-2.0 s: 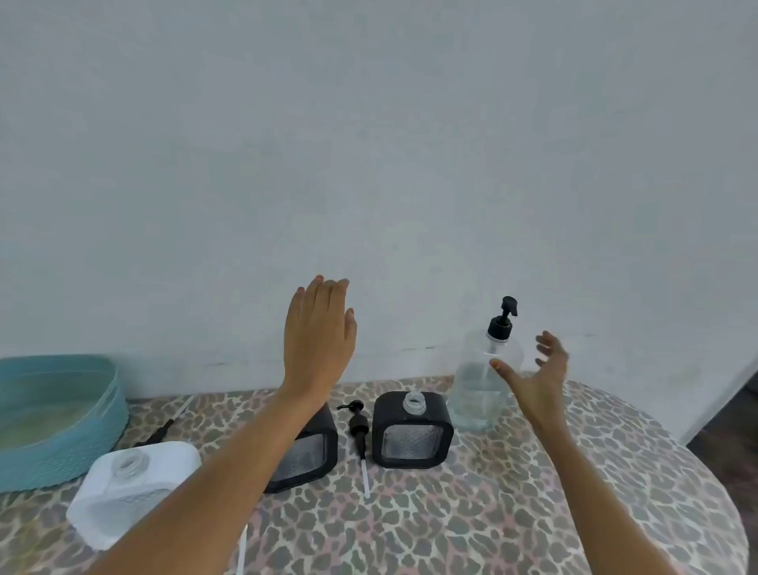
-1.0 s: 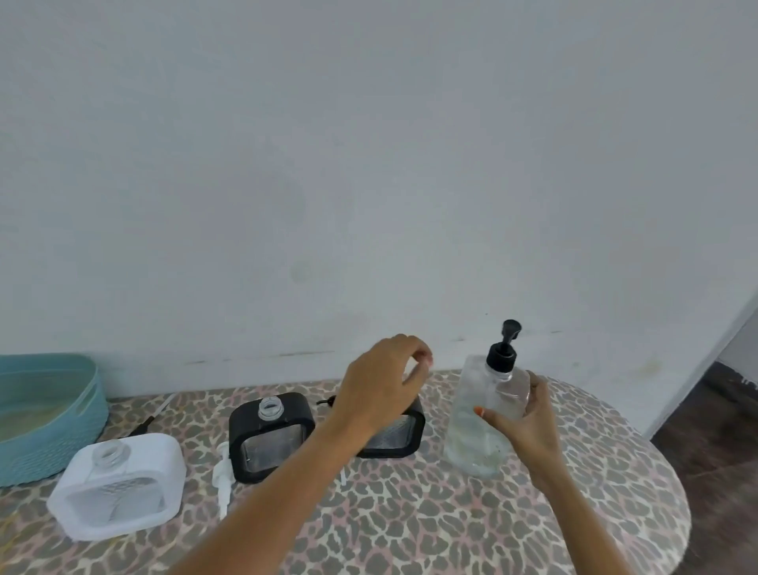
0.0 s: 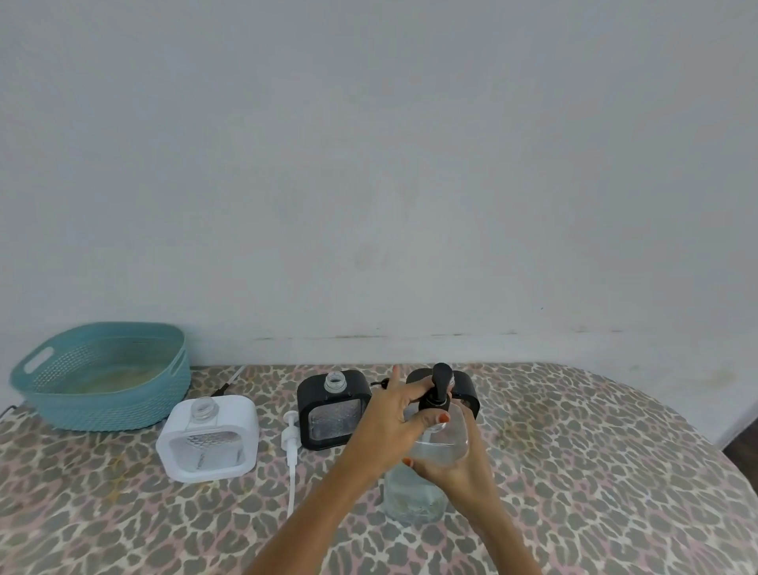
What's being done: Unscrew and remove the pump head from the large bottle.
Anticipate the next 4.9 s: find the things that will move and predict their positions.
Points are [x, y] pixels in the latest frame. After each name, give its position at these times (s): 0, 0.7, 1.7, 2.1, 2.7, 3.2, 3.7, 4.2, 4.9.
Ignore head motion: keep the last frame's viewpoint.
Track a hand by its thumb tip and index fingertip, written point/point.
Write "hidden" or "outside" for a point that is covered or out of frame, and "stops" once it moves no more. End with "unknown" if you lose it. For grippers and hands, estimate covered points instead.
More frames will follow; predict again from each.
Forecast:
large clear plastic bottle: [424, 467] [421, 468] [422, 469] [422, 470] [421, 473] [422, 469] [421, 463] [423, 461] [473, 450]
black pump head with long tube: [435, 397] [431, 398] [431, 396] [432, 397] [430, 396] [431, 395] [403, 324] [298, 213] [335, 470]
left hand: [452, 404]/[461, 384] [442, 417]/[456, 379] [439, 420]/[438, 370] [454, 412]/[446, 369] [456, 409]/[434, 377] [448, 411]/[438, 372] [416, 341]/[397, 307] [300, 225]/[293, 206] [343, 470]/[338, 466]
right hand: [401, 459]/[428, 398] [401, 459]/[429, 397] [396, 455]/[433, 398] [397, 456]/[434, 399] [398, 459]/[432, 402] [400, 462]/[433, 399] [399, 461]/[430, 402] [397, 461]/[434, 399] [455, 444]/[493, 390]

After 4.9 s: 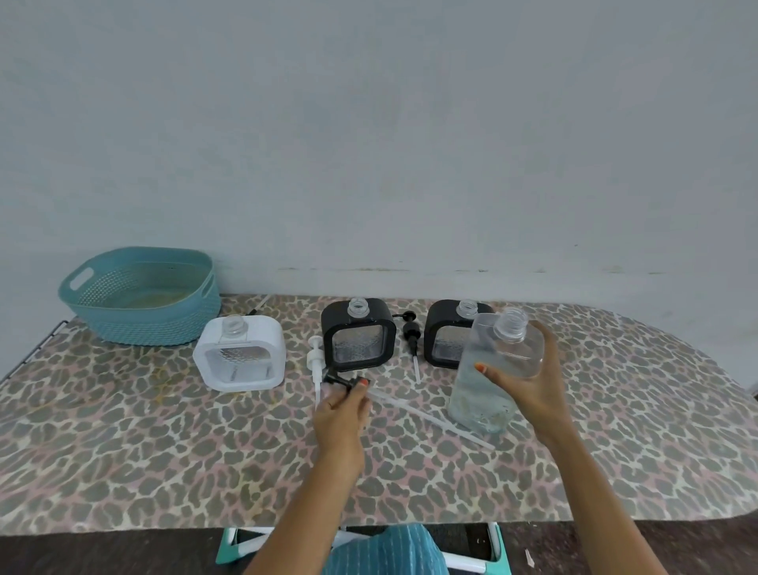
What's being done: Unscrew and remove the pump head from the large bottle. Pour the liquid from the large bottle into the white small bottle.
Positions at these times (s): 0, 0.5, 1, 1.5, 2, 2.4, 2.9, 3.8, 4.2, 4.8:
large clear plastic bottle: [494, 372] [498, 373] [462, 349] [369, 346] [325, 344] [336, 348] [353, 337] [364, 323] [367, 322] [392, 308]
black pump head with long tube: [358, 388] [368, 409] stops
small white square bottle: [240, 353] [240, 353] [241, 353] [247, 351] [231, 337] [250, 365] [252, 371] [262, 397] [274, 393] [294, 381]
left hand: [365, 386]/[360, 383] [378, 393]/[373, 418] [232, 333]/[201, 320] [243, 358]/[224, 326] [233, 346]/[194, 314] [250, 369]/[222, 332] [255, 365]/[241, 327] [252, 367]/[277, 323] [253, 349]/[288, 316] [273, 335]/[304, 311]
right hand: [475, 367]/[518, 318] [479, 368]/[524, 318] [439, 345]/[489, 285] [338, 348]/[385, 285] [298, 353]/[320, 284] [308, 368]/[313, 296] [333, 365]/[327, 294] [346, 361]/[333, 286] [351, 365]/[337, 288] [379, 348]/[364, 278]

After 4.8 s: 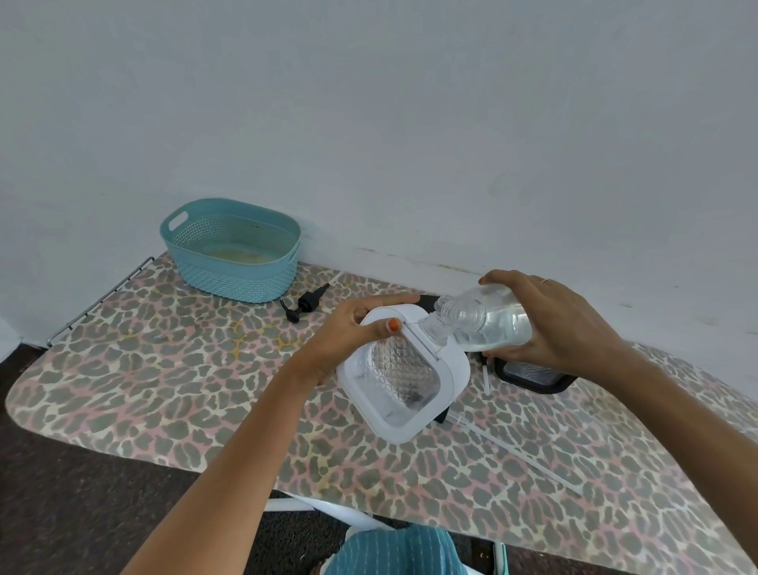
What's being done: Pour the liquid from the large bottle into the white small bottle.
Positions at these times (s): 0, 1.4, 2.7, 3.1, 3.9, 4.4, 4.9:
large clear plastic bottle: [507, 318] [521, 294] [528, 287] [530, 285] stops
small white square bottle: [404, 372] [416, 360] [420, 356] stops
left hand: [410, 325]/[421, 303] [421, 310]/[428, 289] stops
right hand: [483, 356]/[482, 281] [499, 329]/[492, 259] [504, 317]/[493, 252] stops

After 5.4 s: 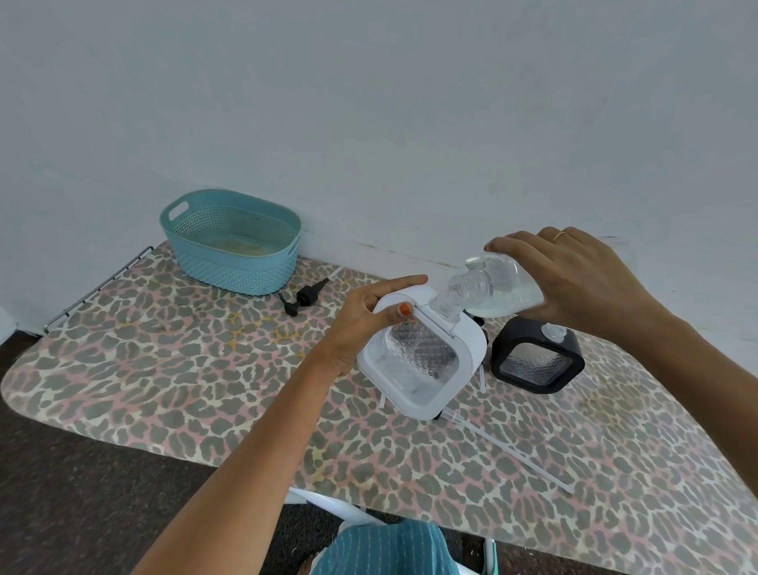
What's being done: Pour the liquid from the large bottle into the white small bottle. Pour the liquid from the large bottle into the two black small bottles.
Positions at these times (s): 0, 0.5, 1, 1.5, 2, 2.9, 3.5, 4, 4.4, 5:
large clear plastic bottle: [531, 279] [531, 278] [530, 277] [531, 277] [531, 276] [522, 286] [507, 312] [509, 335] [522, 344] [541, 352]
small white square bottle: [423, 351] [423, 351] [421, 352] [422, 352] [422, 351] [418, 352] [402, 338] [348, 314] [331, 312] [329, 315]
left hand: [420, 305]/[427, 283] [419, 307]/[427, 283] [417, 306]/[424, 282] [418, 305]/[425, 281] [419, 305]/[424, 281] [414, 307]/[421, 283] [387, 302]/[397, 267] [344, 311]/[327, 281] [330, 311]/[307, 282] [412, 302]/[381, 260]
right hand: [507, 312]/[492, 244] [509, 311]/[491, 243] [509, 311]/[490, 244] [508, 310]/[489, 243] [509, 308]/[490, 241] [490, 320]/[490, 248] [477, 324]/[513, 250] [472, 342]/[527, 278] [500, 349]/[548, 287] [519, 351]/[568, 289]

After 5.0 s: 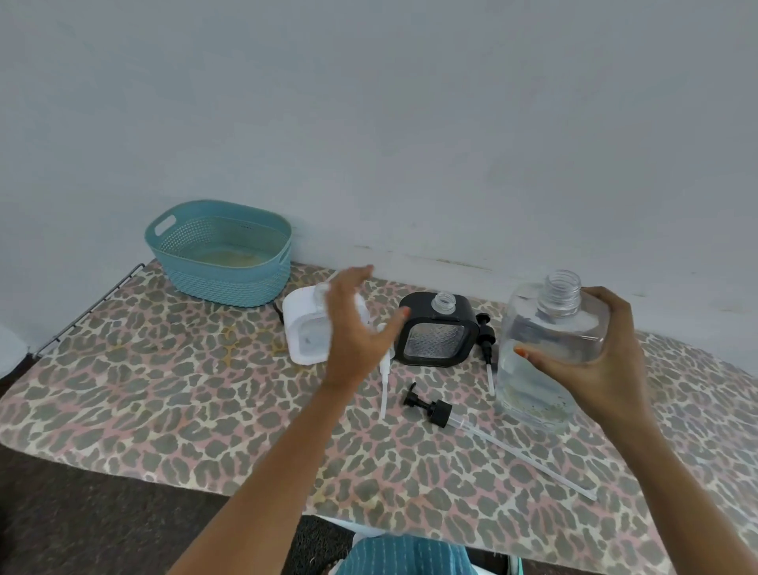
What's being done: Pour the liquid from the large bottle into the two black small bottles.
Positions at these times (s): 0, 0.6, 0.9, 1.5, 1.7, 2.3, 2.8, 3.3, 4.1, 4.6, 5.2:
large clear plastic bottle: [550, 353] [560, 356] [582, 351] [597, 318] [593, 317] [598, 320] [606, 320] [609, 317] [616, 310] [619, 309] [624, 305]
small black square bottle: [436, 330] [443, 323] [466, 320] [480, 359] [476, 371] [482, 381] [485, 381] stops
left hand: [407, 305]/[371, 262] [448, 326]/[424, 292] [466, 312]/[447, 278] [483, 350]/[474, 305] [477, 362]/[476, 316] [480, 360]/[492, 317] [489, 358]/[500, 316] stops
right hand: [525, 354]/[576, 281] [530, 354]/[579, 294] [549, 347]/[597, 282] [561, 346]/[583, 266] [568, 351]/[578, 273] [569, 353]/[578, 279] [582, 351]/[583, 281] [582, 343]/[580, 278] [579, 339]/[578, 274] [585, 340]/[580, 274] [589, 334]/[582, 271]

